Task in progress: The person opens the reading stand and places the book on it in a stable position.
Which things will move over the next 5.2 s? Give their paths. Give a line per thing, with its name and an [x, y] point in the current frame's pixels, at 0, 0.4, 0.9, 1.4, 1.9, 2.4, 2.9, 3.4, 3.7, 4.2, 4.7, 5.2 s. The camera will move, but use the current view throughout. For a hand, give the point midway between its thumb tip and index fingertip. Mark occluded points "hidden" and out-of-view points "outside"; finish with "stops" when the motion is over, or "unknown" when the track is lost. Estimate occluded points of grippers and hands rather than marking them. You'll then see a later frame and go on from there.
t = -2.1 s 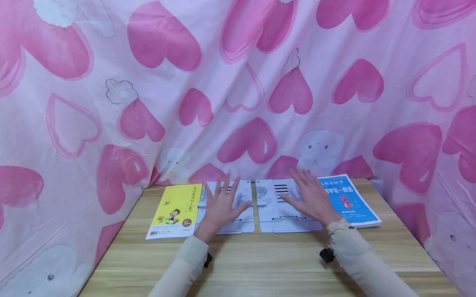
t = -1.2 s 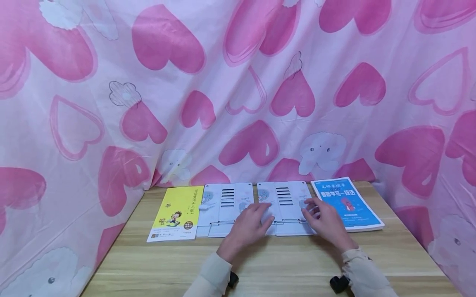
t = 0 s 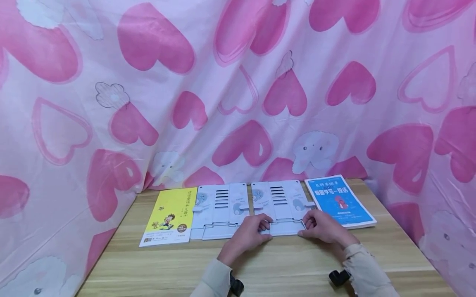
left hand: [274, 233] [273, 232] [273, 236] [273, 236] [273, 236] [271, 232] [257, 211] [258, 210] [260, 209] [262, 209] [261, 205] [254, 195]
right hand: [303, 232] [304, 233] [304, 232] [305, 232] [305, 232] [302, 220] [317, 202] [309, 202] [307, 204] [308, 205] [310, 201] [315, 198]

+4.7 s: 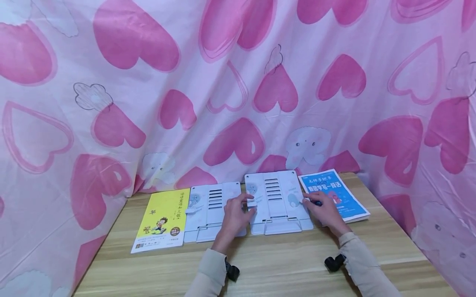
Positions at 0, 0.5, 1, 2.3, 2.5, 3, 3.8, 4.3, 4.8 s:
light blue metal reading stand: [276, 203] [277, 200] [279, 199] [274, 206] [273, 207] [274, 208] [272, 209] [267, 207] [266, 207]
left hand: [255, 204] [248, 195] [250, 193] [247, 195] [248, 196] [253, 194] [265, 190] [272, 202] [269, 200]
right hand: [304, 198] [309, 195] [314, 195] [306, 221] [305, 221] [298, 221] [286, 232] [277, 228] [288, 219]

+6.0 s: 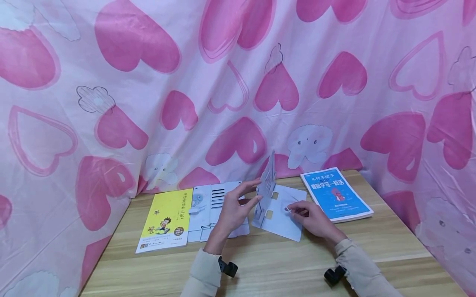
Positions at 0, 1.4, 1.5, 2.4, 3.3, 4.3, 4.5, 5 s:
light blue metal reading stand: [268, 198] [282, 199] [282, 199] [288, 197] [289, 198] [287, 192] stops
left hand: [263, 191] [265, 201] [263, 204] [271, 214] [262, 205] [259, 200] [259, 201] [280, 210]
right hand: [291, 214] [278, 211] [274, 211] [284, 208] [307, 209] [314, 190] [311, 188] unknown

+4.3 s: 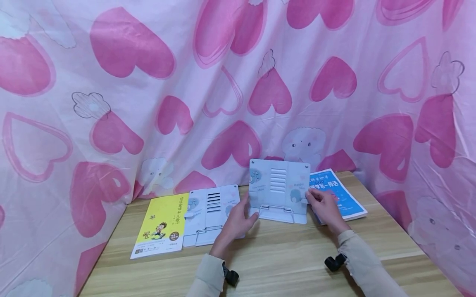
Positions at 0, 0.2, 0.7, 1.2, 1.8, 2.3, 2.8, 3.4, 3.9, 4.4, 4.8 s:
blue book: [332, 194] [332, 194] [332, 194] [334, 198] [334, 201] [338, 196] [329, 185] [300, 175] [279, 173] stops
left hand: [254, 203] [254, 203] [276, 212] [310, 223] [321, 222] [325, 218] [311, 209] [275, 196] [256, 194] stops

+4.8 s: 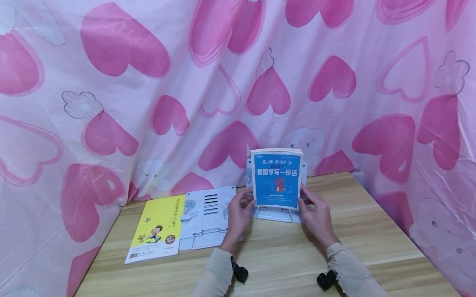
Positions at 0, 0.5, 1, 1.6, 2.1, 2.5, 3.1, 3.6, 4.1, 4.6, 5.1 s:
light blue metal reading stand: [277, 195] [277, 195] [277, 195] [277, 195] [278, 194] [280, 194] [296, 195] [306, 195] stops
blue book: [277, 178] [278, 181] [276, 182] [278, 184] [279, 185] [282, 185] [299, 187] [310, 188] stops
left hand: [255, 196] [256, 197] [256, 199] [256, 198] [257, 197] [259, 197] [270, 196] [281, 197] [271, 200] [245, 207] [221, 217]
right hand: [301, 192] [302, 193] [301, 194] [301, 197] [302, 199] [305, 201] [329, 194] [338, 193] [341, 189] [298, 195] [259, 210]

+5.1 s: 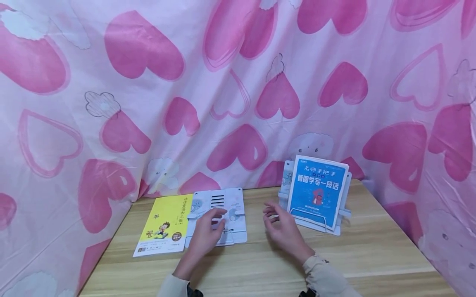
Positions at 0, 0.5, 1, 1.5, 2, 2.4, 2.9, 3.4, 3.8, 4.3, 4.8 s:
left hand: [227, 217] [211, 225] [200, 234] [203, 241] [202, 242] [201, 242] [200, 246] [200, 246] [200, 245] [202, 239] [191, 221]
right hand: [264, 213] [240, 225] [229, 237] [231, 242] [232, 244] [232, 245] [231, 246] [230, 246] [231, 245] [229, 241] [236, 222]

